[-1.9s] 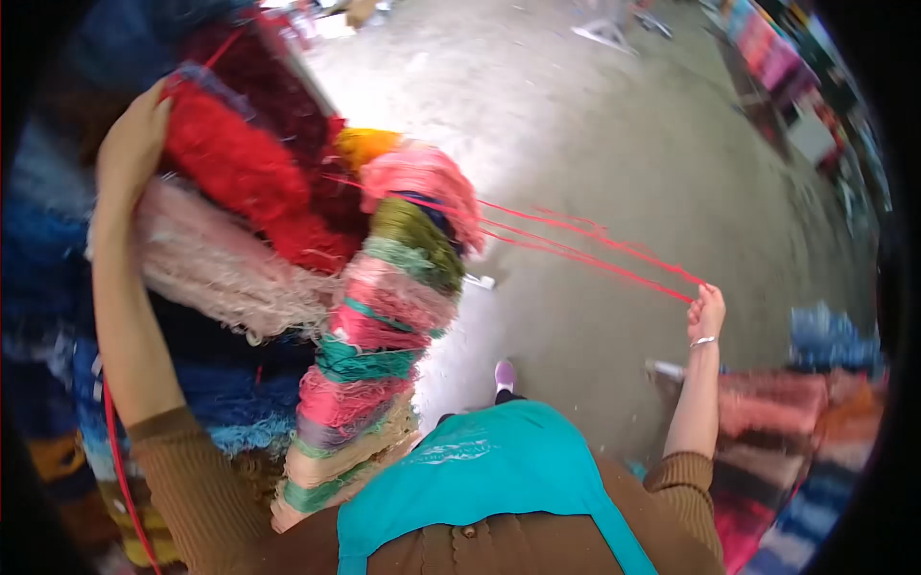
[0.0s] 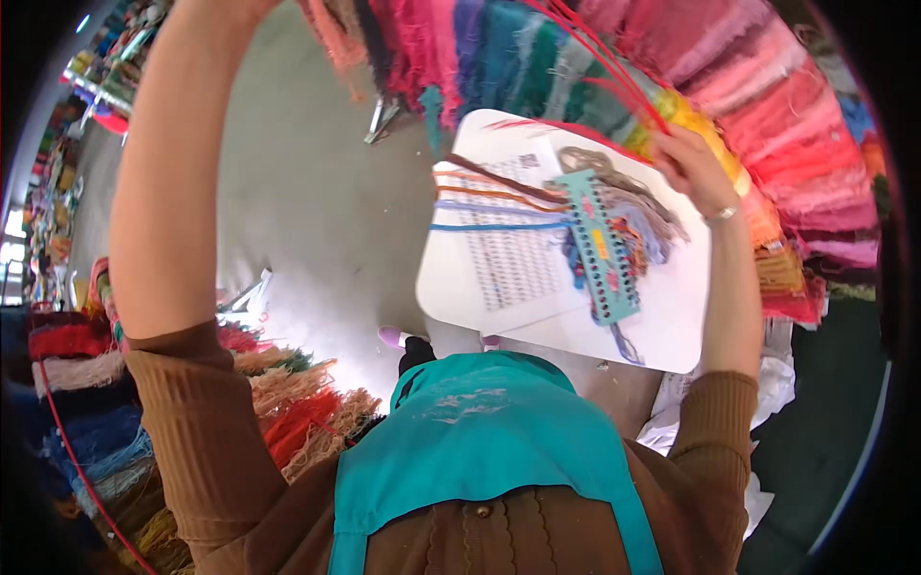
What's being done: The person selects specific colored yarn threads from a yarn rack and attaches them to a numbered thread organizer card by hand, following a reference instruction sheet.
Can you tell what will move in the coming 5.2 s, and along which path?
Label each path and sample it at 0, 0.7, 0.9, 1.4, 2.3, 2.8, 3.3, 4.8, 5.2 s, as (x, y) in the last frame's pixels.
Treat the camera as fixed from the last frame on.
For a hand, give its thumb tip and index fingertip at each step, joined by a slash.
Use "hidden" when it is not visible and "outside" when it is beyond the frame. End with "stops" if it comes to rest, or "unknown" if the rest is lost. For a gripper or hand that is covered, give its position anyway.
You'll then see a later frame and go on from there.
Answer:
red yarn strands: (622, 83) (641, 259) (606, 249) (666, 275) (663, 275) (667, 276) (669, 272) (581, 226) (561, 229)
left hand: outside (617, 254)/(612, 257) (593, 242)/(589, 246) (571, 232)/(574, 234) (587, 229)/(589, 233) (590, 228)/(592, 234) (554, 232)/(556, 235) (592, 229)/(591, 238) (528, 227)/(524, 238)
right hand: (691, 151)/(692, 170) (624, 273)/(632, 209) (597, 258)/(592, 215) (598, 221)/(597, 218) (599, 226)/(600, 222) (597, 226)/(602, 222) (586, 230)/(588, 223) (586, 219)/(584, 214) (585, 217)/(584, 216)

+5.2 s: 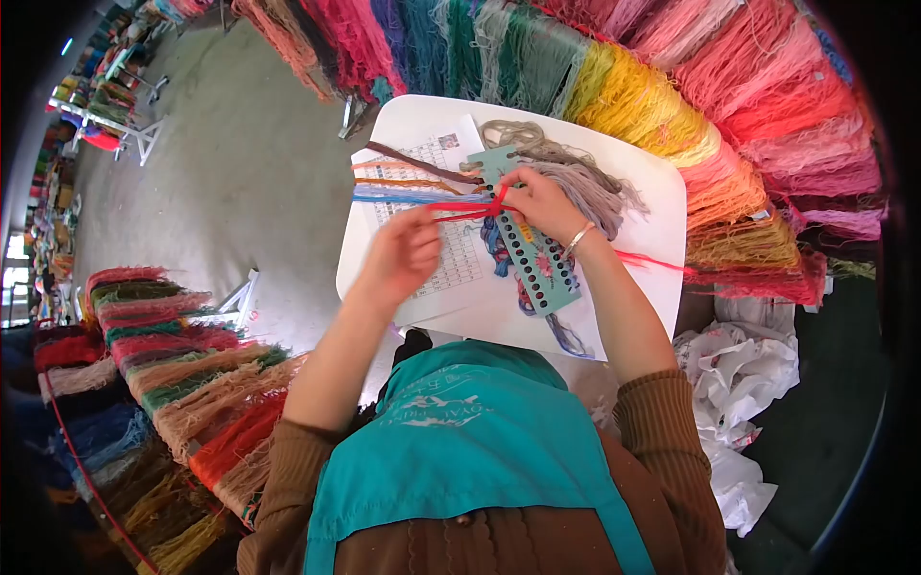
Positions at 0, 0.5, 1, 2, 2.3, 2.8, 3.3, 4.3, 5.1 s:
red yarn strands: (475, 210) (338, 232) (413, 210) stops
teal thread organizer card: (530, 234) (524, 233) (514, 231) (517, 229) (516, 227) (516, 226) (514, 226) (512, 226) (503, 234)
left hand: (420, 212)/(415, 224) (168, 267)/(169, 276) (347, 281)/(352, 261) (395, 300)/(402, 280) (399, 309)/(408, 291) (397, 311)/(410, 289) (393, 307)/(408, 285) (394, 302)/(408, 281) (333, 292)/(332, 269)
right hand: (499, 195)/(503, 193) (505, 201)/(507, 190) (529, 229)/(543, 206) (529, 222)/(549, 201) (528, 222)/(548, 200) (529, 220)/(549, 199) (528, 220)/(548, 199) (527, 218)/(547, 199) (544, 184)/(553, 166)

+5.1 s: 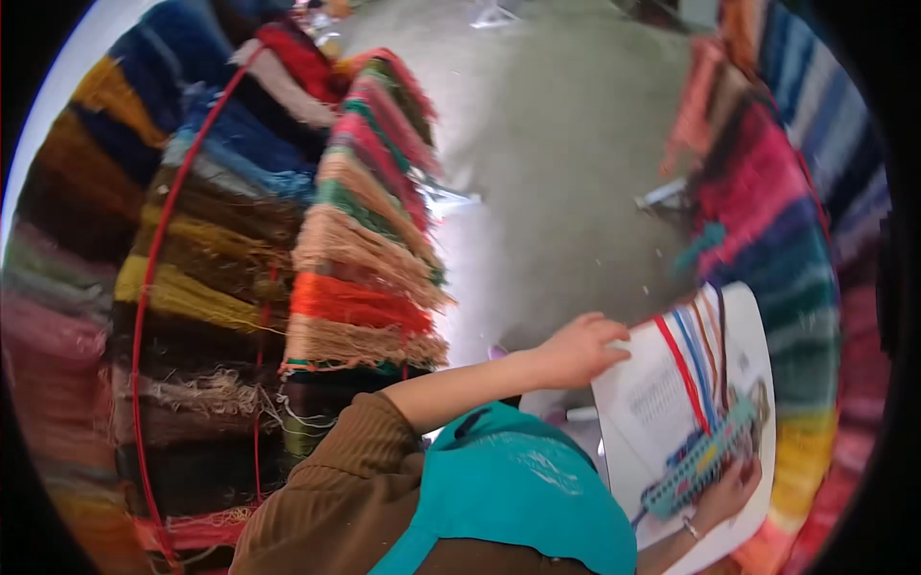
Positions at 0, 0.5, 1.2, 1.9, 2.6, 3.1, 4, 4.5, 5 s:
teal thread organizer card: (701, 460) (738, 370) hidden hidden hidden hidden hidden hidden hidden
left hand: (604, 366)/(625, 357) (389, 191)/(395, 175) (264, 127)/(252, 115) (207, 99)/(199, 88) (198, 113)/(193, 102) stops
right hand: (740, 458)/(752, 453) (592, 295)/(597, 283) (427, 221)/(428, 213) (340, 145)/(340, 145) (237, 125)/(237, 124) (240, 118)/(241, 118) (241, 127)/(241, 126) (239, 147)/(230, 138) (237, 123)/(239, 120)

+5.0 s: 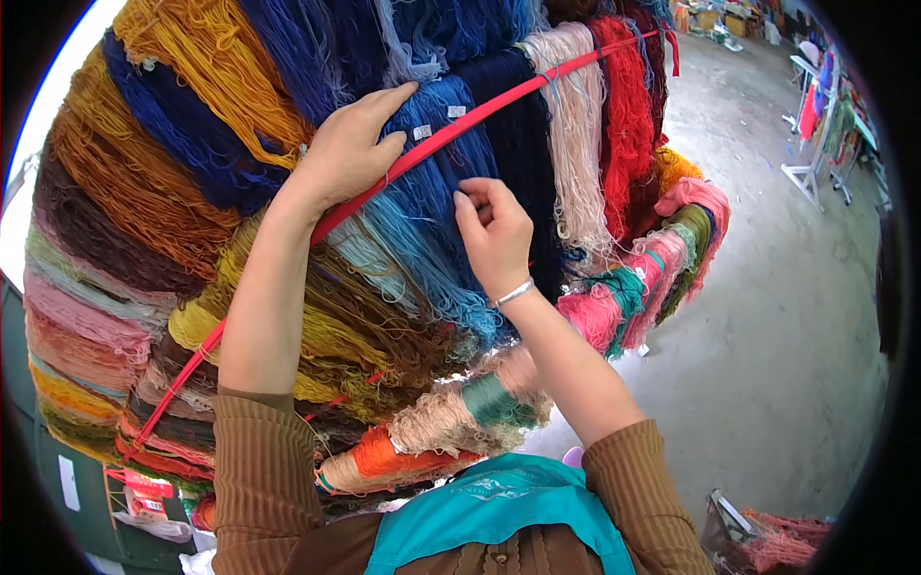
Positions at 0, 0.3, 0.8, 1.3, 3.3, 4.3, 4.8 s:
right hand: (458, 199)/(465, 193) (484, 163)/(491, 164) (489, 182)/(493, 180) (468, 199)/(470, 192) (463, 177)/(455, 175) (447, 190)/(453, 180) (454, 168)/(451, 166)

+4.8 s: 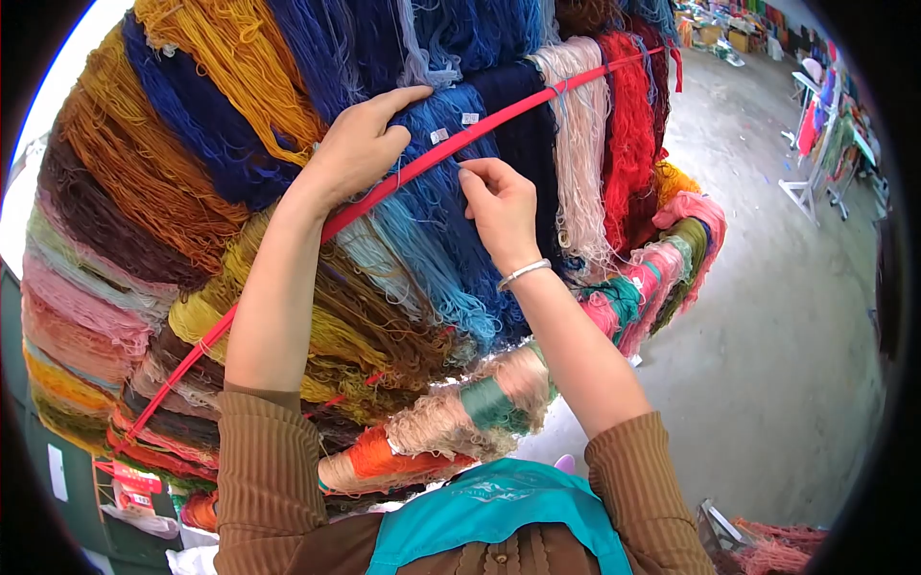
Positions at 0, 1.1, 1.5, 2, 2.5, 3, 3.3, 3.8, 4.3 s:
blue yarn strands: hidden hidden hidden hidden (467, 178) (496, 200) (518, 213) (584, 338) hidden
left hand: (393, 129)/(422, 91) (403, 131)/(423, 90) (408, 130)/(424, 89) (407, 131)/(424, 90) (426, 126)/(425, 94) (425, 118)/(426, 95) (426, 118)/(428, 93) (425, 117)/(428, 94) (430, 105)/(419, 92)
right hand: (464, 174)/(461, 173) (462, 180)/(462, 183) (467, 181)/(464, 184) (457, 178)/(458, 179) (481, 195)/(480, 198) (532, 236)/(533, 239) (566, 262)/(567, 263) (637, 412)/(637, 414) (723, 529)/(718, 528)

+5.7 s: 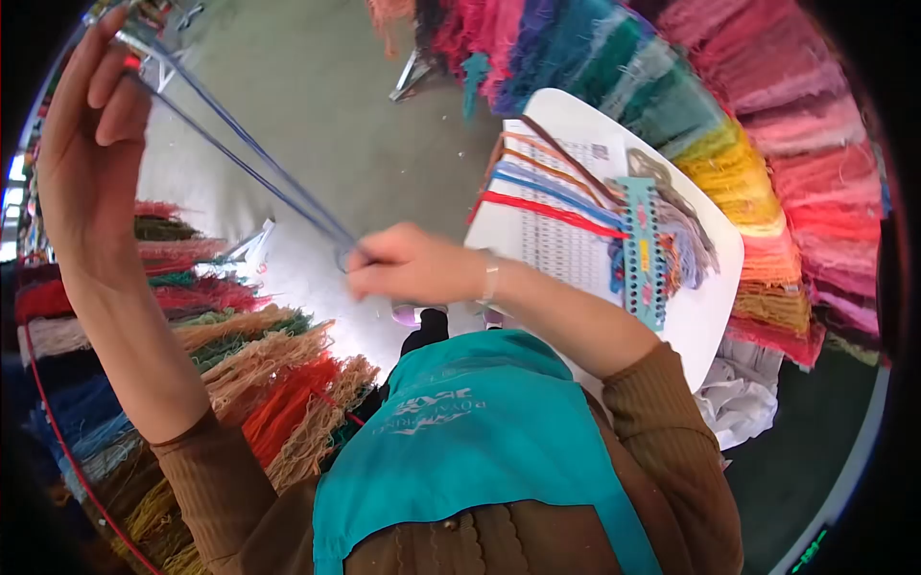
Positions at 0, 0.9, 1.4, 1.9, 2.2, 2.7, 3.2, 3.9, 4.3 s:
blue yarn strands: (259, 165) (728, 287) (729, 306) (716, 290) stops
left hand: (93, 54)/(136, 16) (652, 304)/(651, 308) (635, 271)/(633, 280) (616, 318)/(621, 311) (547, 315)/(554, 299) (546, 311)/(551, 299) (543, 315)/(550, 305) (550, 316)/(555, 306) (632, 288)/(633, 269)
right hand: (359, 281)/(363, 286) (684, 321)/(702, 267) (650, 284)/(650, 274) (651, 248)/(650, 245) stops

